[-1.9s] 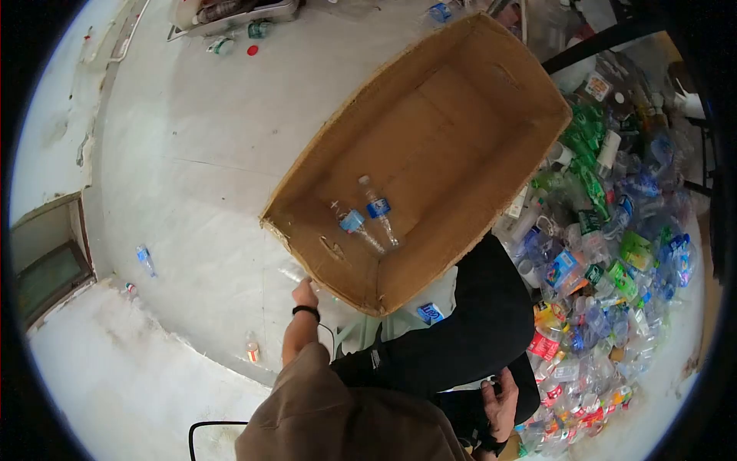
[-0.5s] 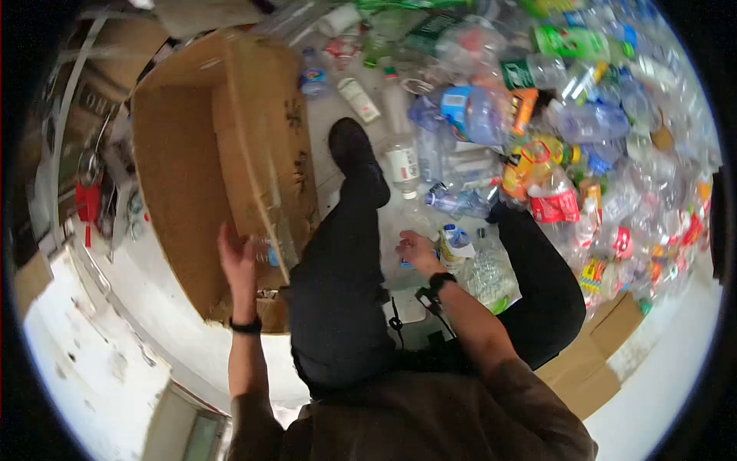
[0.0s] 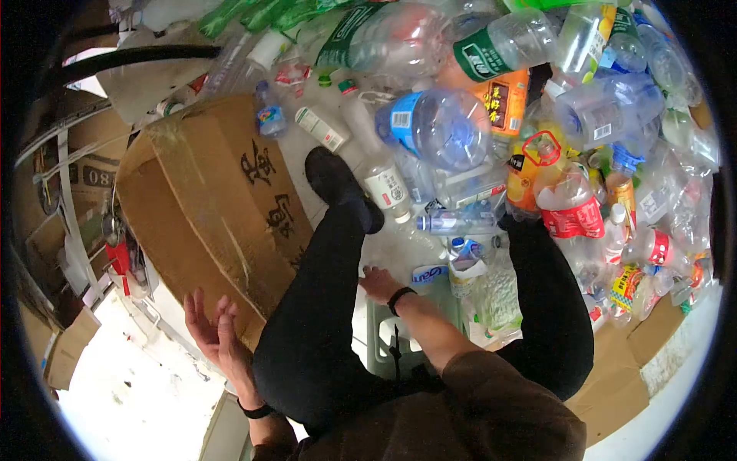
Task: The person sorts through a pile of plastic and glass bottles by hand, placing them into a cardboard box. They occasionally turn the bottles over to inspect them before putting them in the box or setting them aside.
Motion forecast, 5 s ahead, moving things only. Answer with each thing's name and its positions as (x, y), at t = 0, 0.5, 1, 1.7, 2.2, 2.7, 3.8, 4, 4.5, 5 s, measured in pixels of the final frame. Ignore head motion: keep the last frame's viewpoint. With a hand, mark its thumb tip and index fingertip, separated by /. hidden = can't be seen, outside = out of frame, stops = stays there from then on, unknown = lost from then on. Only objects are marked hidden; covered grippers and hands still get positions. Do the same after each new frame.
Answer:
clear water bottle with blue label: (379, 287) (379, 280) outside (224, 370) (231, 303) (260, 249) (221, 303) stops
large blue-tinted bottle with blue label: (435, 126) (435, 126) (435, 126) (435, 126) (425, 126) (424, 192) (226, 243) (239, 227) hidden hidden
left hand: (220, 314)/(188, 295) (207, 355)/(179, 332) outside (204, 363)/(217, 354) (231, 298)/(238, 290) (258, 244)/(272, 245) (211, 262)/(217, 251) (232, 229)/(236, 221) (180, 238)/(166, 233) (282, 111)/(273, 119)
right hand: (364, 292)/(359, 279) (392, 264)/(393, 248) outside (560, 390)/(562, 373) (431, 166)/(465, 96) (434, 267)/(514, 180) (293, 282)/(291, 231) (286, 195)/(289, 166) (360, 193)/(358, 172) (368, 183)/(368, 154)

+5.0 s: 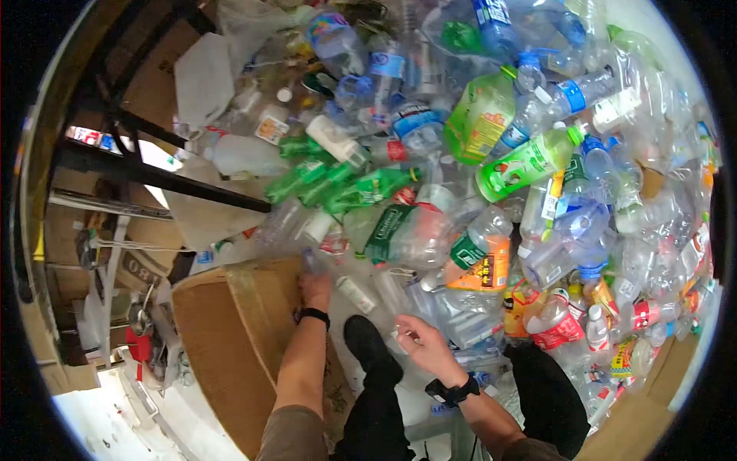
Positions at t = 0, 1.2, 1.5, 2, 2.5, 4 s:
small blue-tinted bottle: (312, 265) (285, 391) (253, 364) (285, 313) hidden hidden
large clear bottle with dark green label: (403, 234) (432, 367) (457, 328) (414, 353) (268, 369) (249, 331)
green soda bottle: (371, 188) (371, 188) (371, 188) (371, 188) (371, 188) (322, 264)
left hand: (321, 272)/(313, 277) (278, 383)/(278, 379) (256, 355)/(254, 355) (283, 333)/(275, 335) (260, 455)/(250, 426) (324, 319)/(303, 290)
right hand: (400, 337)/(399, 317) (430, 453)/(410, 419) (481, 436)/(503, 363) (436, 458)/(462, 392) outside/(254, 427) (438, 445)/(424, 430)

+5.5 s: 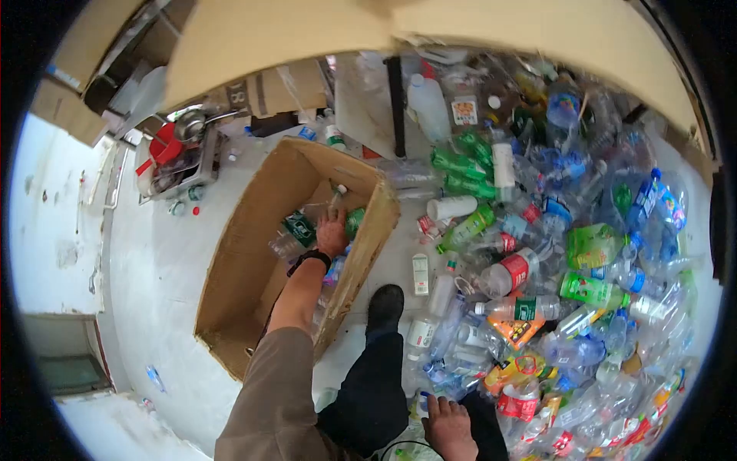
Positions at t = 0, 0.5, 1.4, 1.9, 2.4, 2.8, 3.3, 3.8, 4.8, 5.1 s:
green soda bottle: (355, 221) hidden hidden hidden hidden hidden (331, 241) stops
clear bottle with dark green label: (524, 309) (524, 309) (530, 313) (551, 427) (543, 376) (522, 320) (507, 291) (454, 374) (268, 296) (265, 300)
bright green tea bottle: (593, 290) (593, 290) (593, 290) (593, 290) (593, 290) (594, 293) (596, 322) outside outside (334, 438)
left hand: (342, 234)/(344, 213) (348, 285)/(339, 250) (527, 332)/(541, 310) (542, 438)/(572, 438) (560, 402)/(563, 380) (544, 343)/(543, 332) (532, 321)/(531, 308) outside/(422, 393) (263, 310)/(246, 291) (235, 435)/(205, 410)
right hand: (426, 421)/(433, 398) (459, 426)/(466, 407) (499, 451)/(513, 432) outside/(573, 448) (506, 441)/(559, 412) (623, 305)/(639, 301) (602, 374)/(616, 364) outside outside outside

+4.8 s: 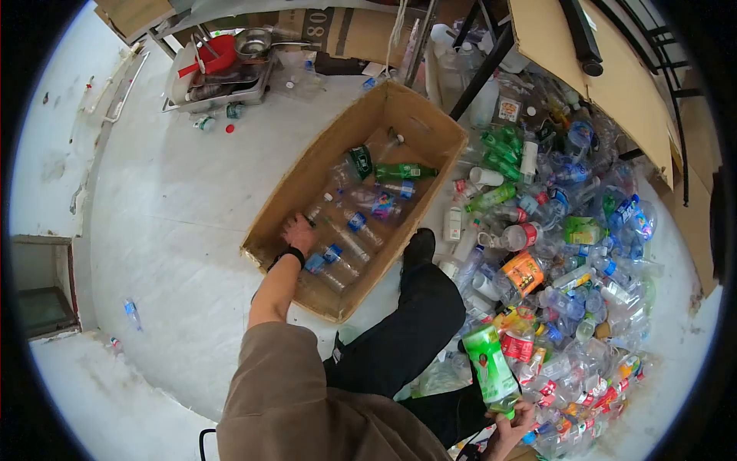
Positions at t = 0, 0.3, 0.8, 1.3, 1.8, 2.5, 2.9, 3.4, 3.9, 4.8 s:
bright green tea bottle: (492, 371) (456, 324) (326, 245) (325, 269) (326, 267) hidden hidden hidden hidden hidden
clear bottle with pale green label: hidden hidden hidden hidden hidden hidden (470, 416) (470, 416) (473, 412) (513, 449)
left hand: (315, 231)/(297, 211) (391, 325)/(411, 278) (321, 262)/(340, 247) (327, 268)/(333, 261) (339, 264)/(349, 243) (528, 375)/(561, 354) (485, 423)/(507, 414) (485, 435)/(486, 438) (485, 437)/(488, 442) (503, 445)/(507, 429)
right hand: (499, 414)/(512, 402) (480, 384)/(501, 375) (411, 387)/(423, 359) (443, 396)/(448, 379) (455, 403)/(465, 387) (459, 460)/(469, 455) (431, 455)/(432, 452) (420, 427)/(423, 424) (461, 405)/(462, 413) outside/(482, 448)

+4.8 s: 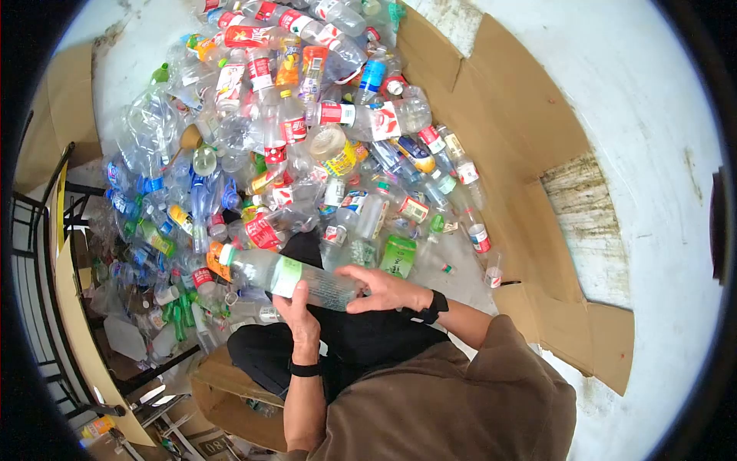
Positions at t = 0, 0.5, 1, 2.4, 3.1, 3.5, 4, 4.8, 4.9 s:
clear bottle with pale green label: (288, 278) (276, 262) (264, 258) (303, 394) hidden hidden hidden hidden hidden
clear bottle with red and green label: (373, 212) (370, 209) (370, 225) (238, 394) (248, 452) (276, 406) hidden hidden hidden
left hand: (301, 280)/(292, 269) (294, 272)/(283, 265) (300, 267)/(291, 253) (306, 390)/(312, 389) (261, 440)/(262, 433) (279, 400)/(288, 397) (289, 394)/(292, 383) (243, 360)/(227, 348) (258, 353)/(243, 339)
right hand: (350, 309)/(338, 277) (373, 211)/(383, 209) (379, 231)/(379, 221) (243, 418)/(229, 380) (256, 431)/(229, 429) (254, 381)/(234, 379) (261, 359)/(247, 353) (367, 220)/(368, 223) (353, 214)/(359, 221)

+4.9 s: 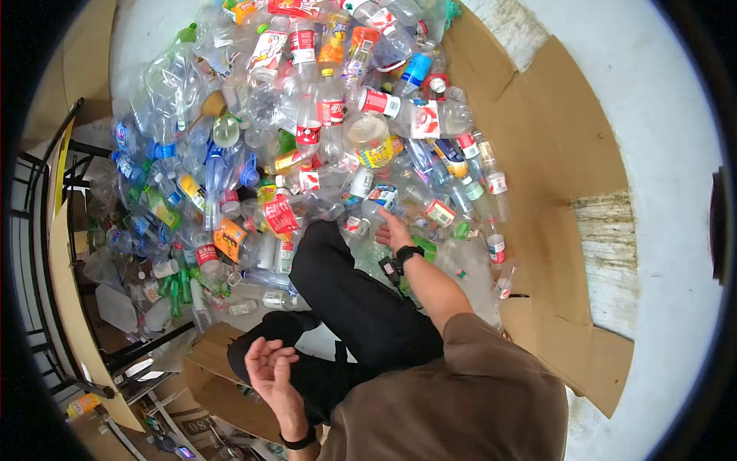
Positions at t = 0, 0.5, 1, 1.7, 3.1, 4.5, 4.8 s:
clear bottle with blue and white picture label: (379, 202) (386, 210) (306, 307) (232, 438) (221, 385) hidden hidden
left hand: (280, 355)/(263, 338) (285, 343)/(266, 328) (309, 390)/(260, 389) (244, 440)/(240, 440) (223, 394)/(220, 392) (174, 282)/(167, 277) (173, 272)/(168, 267)
right hand: (381, 209)/(383, 215) (392, 219)/(384, 225) (369, 314)/(345, 268) (241, 401)/(206, 405) (283, 339)/(273, 333) (314, 272)/(318, 260) (293, 279)/(300, 278)

